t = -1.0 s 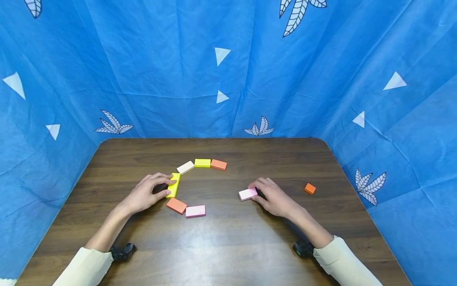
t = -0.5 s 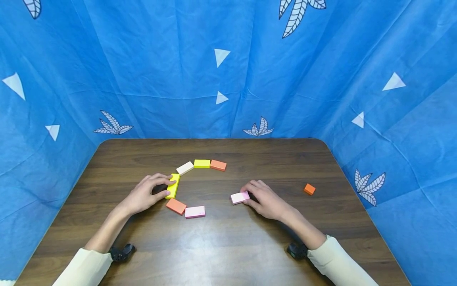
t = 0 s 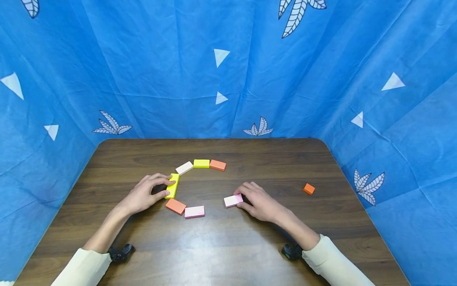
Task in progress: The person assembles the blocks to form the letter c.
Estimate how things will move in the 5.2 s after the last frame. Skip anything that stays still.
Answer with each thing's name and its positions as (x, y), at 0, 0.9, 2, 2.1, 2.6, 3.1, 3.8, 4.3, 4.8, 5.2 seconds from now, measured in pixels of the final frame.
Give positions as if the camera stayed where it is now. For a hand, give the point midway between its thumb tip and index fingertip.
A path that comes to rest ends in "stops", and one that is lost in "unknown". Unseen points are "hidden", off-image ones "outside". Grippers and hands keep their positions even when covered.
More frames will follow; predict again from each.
pale pink rectangular block: (233, 200) (223, 204) (215, 208) stops
right hand: (235, 203) (225, 206) (216, 210) (216, 210) (215, 209) (232, 204) (278, 201) (308, 193) stops

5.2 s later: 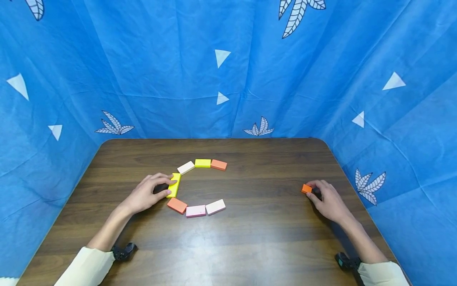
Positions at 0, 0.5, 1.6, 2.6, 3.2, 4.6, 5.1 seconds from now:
small orange square block: (306, 189) (293, 190) (273, 191) (254, 193) (243, 195) (228, 198) (228, 197)
right hand: (309, 192) (296, 192) (275, 193) (254, 195) (242, 196) (226, 199) (231, 194)

